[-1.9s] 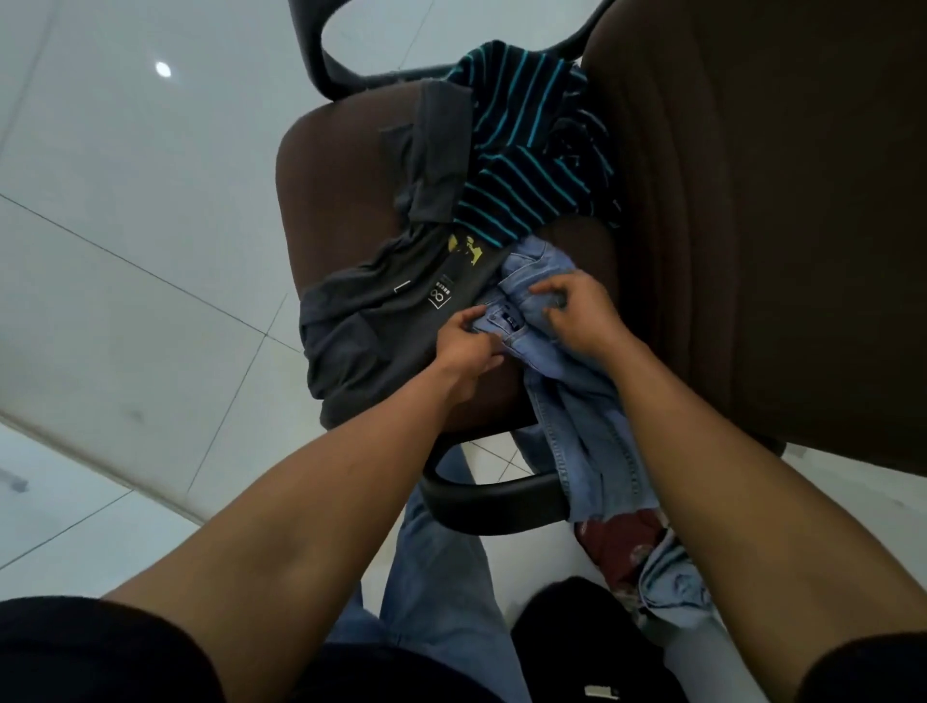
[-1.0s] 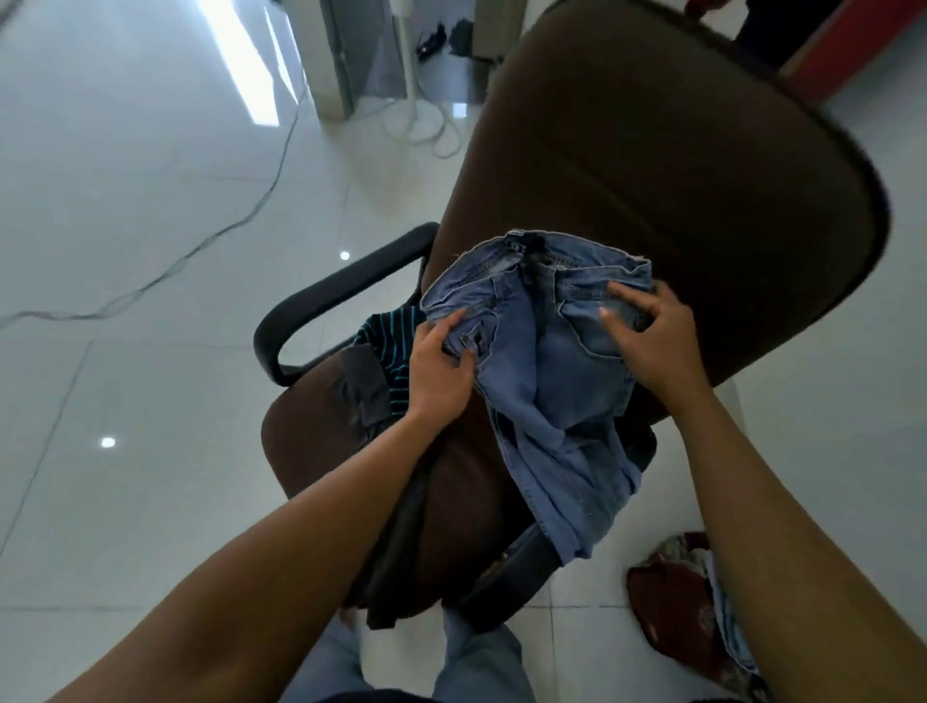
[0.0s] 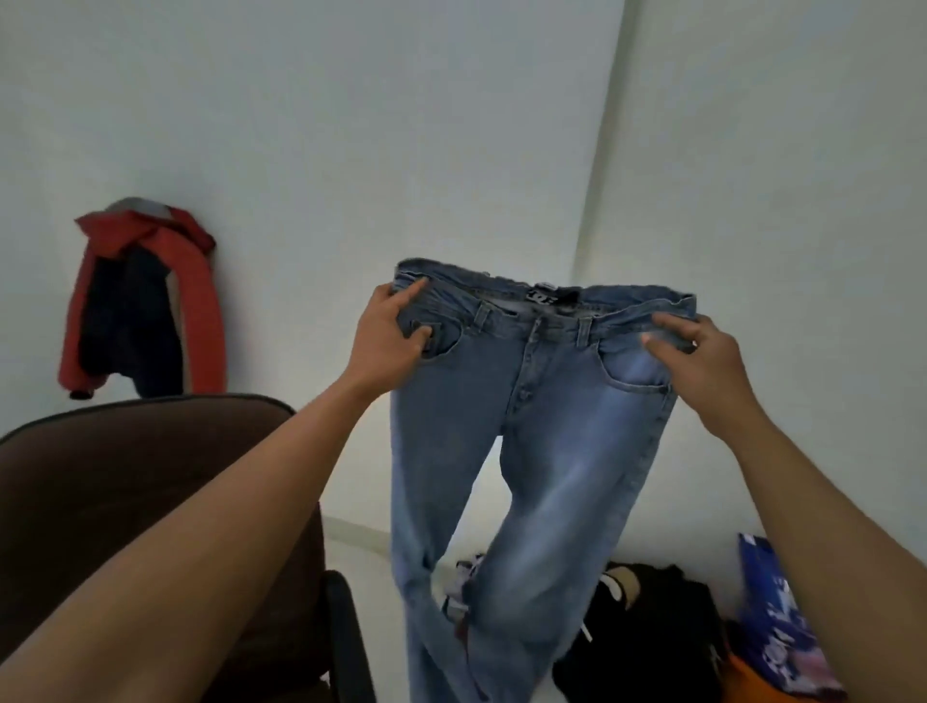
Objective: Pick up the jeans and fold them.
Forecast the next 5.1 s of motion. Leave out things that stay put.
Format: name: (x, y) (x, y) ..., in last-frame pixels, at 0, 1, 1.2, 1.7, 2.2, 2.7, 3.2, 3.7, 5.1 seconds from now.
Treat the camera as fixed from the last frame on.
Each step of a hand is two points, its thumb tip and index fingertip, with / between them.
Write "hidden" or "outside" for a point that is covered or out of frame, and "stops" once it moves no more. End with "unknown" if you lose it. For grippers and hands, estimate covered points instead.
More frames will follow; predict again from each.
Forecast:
light blue jeans: (529, 442) (810, 347) (834, 312) (861, 285) (848, 299) (894, 231) (853, 235) (796, 313) (763, 305)
left hand: (424, 330)/(422, 281) (720, 171)/(714, 122) (803, 100)/(795, 38) outside outside (793, 127)/(835, 72) (829, 71)/outside (811, 51)/outside (712, 74)/outside
right hand: (643, 336)/(649, 315) outside outside outside outside outside outside outside outside

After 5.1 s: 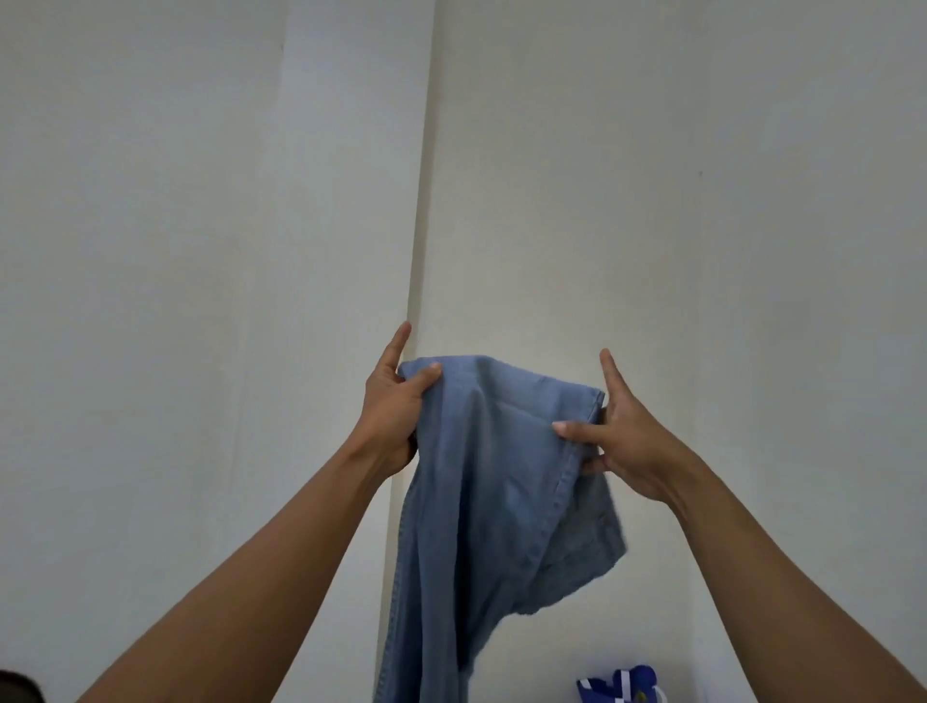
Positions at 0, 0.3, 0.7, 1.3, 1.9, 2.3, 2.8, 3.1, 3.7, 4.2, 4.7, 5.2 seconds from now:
light blue jeans: (495, 493) (501, 497) (514, 521) (508, 558) (486, 581) (476, 566) (467, 535) (482, 529) (477, 510) (494, 503) (538, 526) (543, 547)
left hand: (443, 366)/(415, 323) (442, 368)/(414, 318) (439, 405)/(401, 348) (444, 414)/(402, 364) (453, 428)/(431, 354) (431, 414)/(430, 362) (429, 371)/(422, 318) (437, 361)/(451, 346) (454, 334)/(462, 312) (461, 338)/(441, 274) (472, 447)/(460, 411) (492, 525)/(486, 488)
right hand: (552, 428)/(592, 353) (547, 419)/(590, 352) (544, 396)/(567, 351) (560, 408)/(580, 356) (555, 421)/(564, 371) (550, 422)/(551, 382) (559, 402)/(573, 368) (567, 392)/(612, 361) (553, 473)/(540, 451) (532, 462)/(544, 401) (542, 444)/(545, 381) (547, 424)/(543, 367)

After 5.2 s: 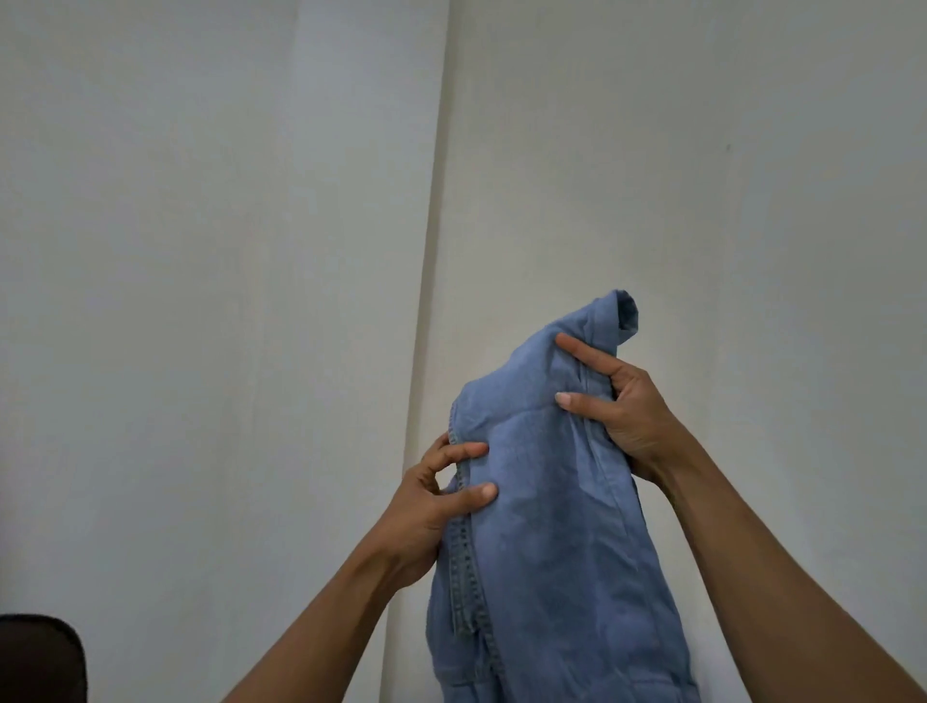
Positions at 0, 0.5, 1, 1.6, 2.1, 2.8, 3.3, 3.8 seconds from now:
light blue jeans: (550, 515) (475, 533) (479, 533) (494, 512) (490, 502) (483, 518) (477, 518) (461, 509)
left hand: (500, 491)/(495, 457) (448, 415)/(426, 374) (432, 406)/(393, 358) (458, 483)/(407, 386) (447, 465)/(409, 378) (432, 485)/(388, 402) (449, 457)/(457, 462) (450, 483)/(427, 467)
right hand: (558, 395)/(555, 339) (526, 466)/(567, 380) (521, 450)/(552, 372) (542, 453)/(585, 369) (551, 468)/(554, 405) (553, 430)/(531, 423) (516, 486)/(488, 464) (513, 511)/(534, 481)

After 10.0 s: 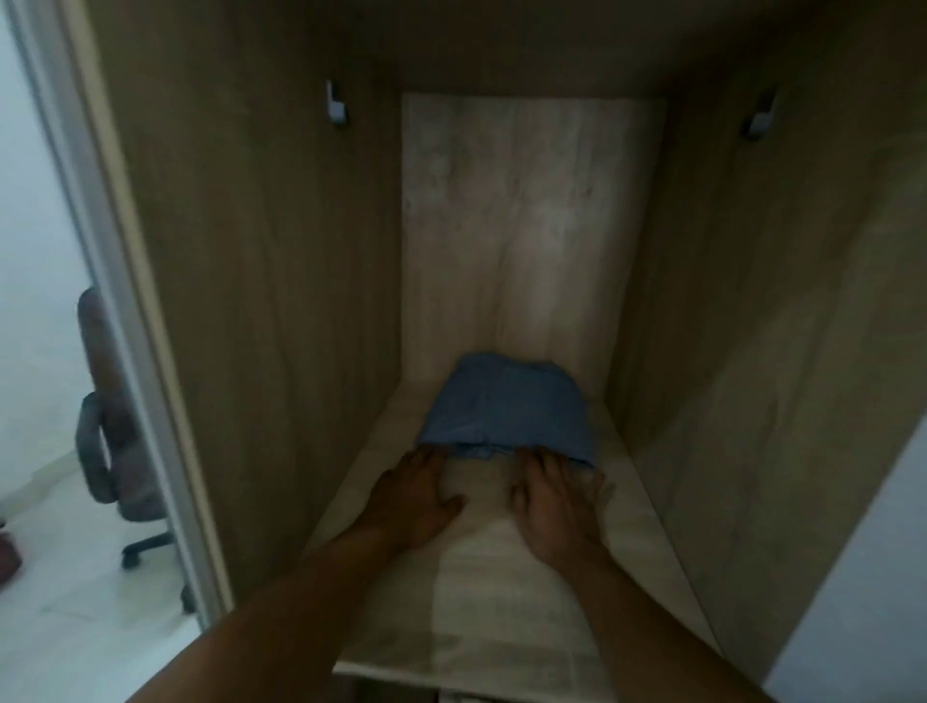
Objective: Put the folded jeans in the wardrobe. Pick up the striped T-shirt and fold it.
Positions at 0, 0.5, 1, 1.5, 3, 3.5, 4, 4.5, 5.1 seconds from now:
light blue jeans: (507, 412) (496, 481) hidden hidden hidden hidden hidden hidden hidden
left hand: (469, 493)/(440, 438) outside/(302, 609) unknown
right hand: (520, 480)/(524, 455) (397, 663)/(412, 589) unknown

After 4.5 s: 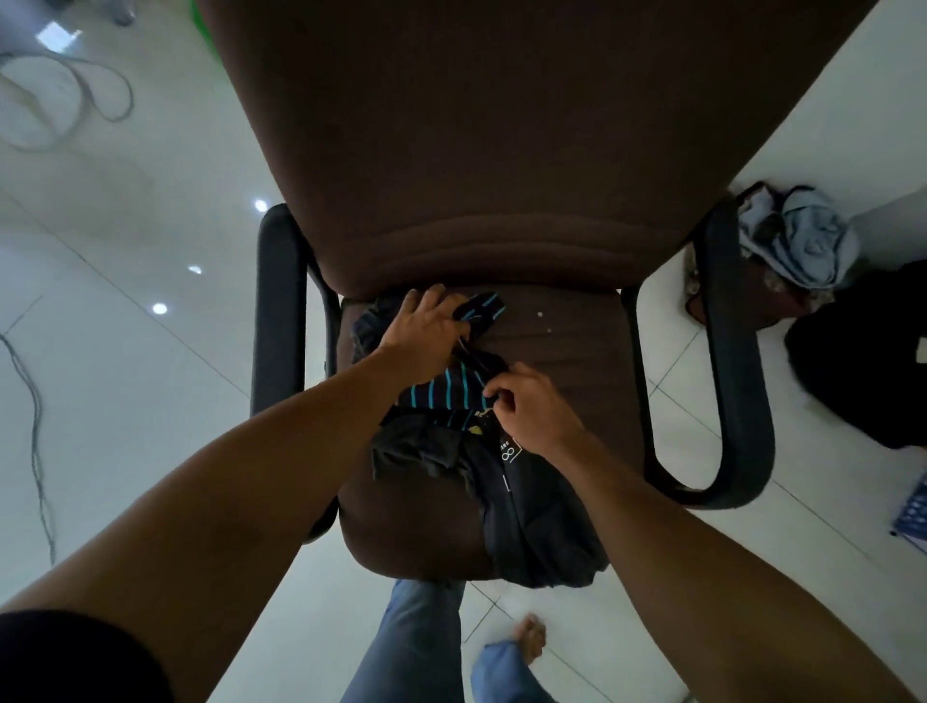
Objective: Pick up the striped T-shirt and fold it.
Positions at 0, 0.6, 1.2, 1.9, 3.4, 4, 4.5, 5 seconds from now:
black and teal striped T-shirt: (446, 374) (519, 424) outside hidden hidden hidden hidden hidden
left hand: (451, 350)/(468, 324) (510, 379)/(520, 346) outside unknown
right hand: (500, 396)/(484, 391) (648, 408)/(626, 386) unknown

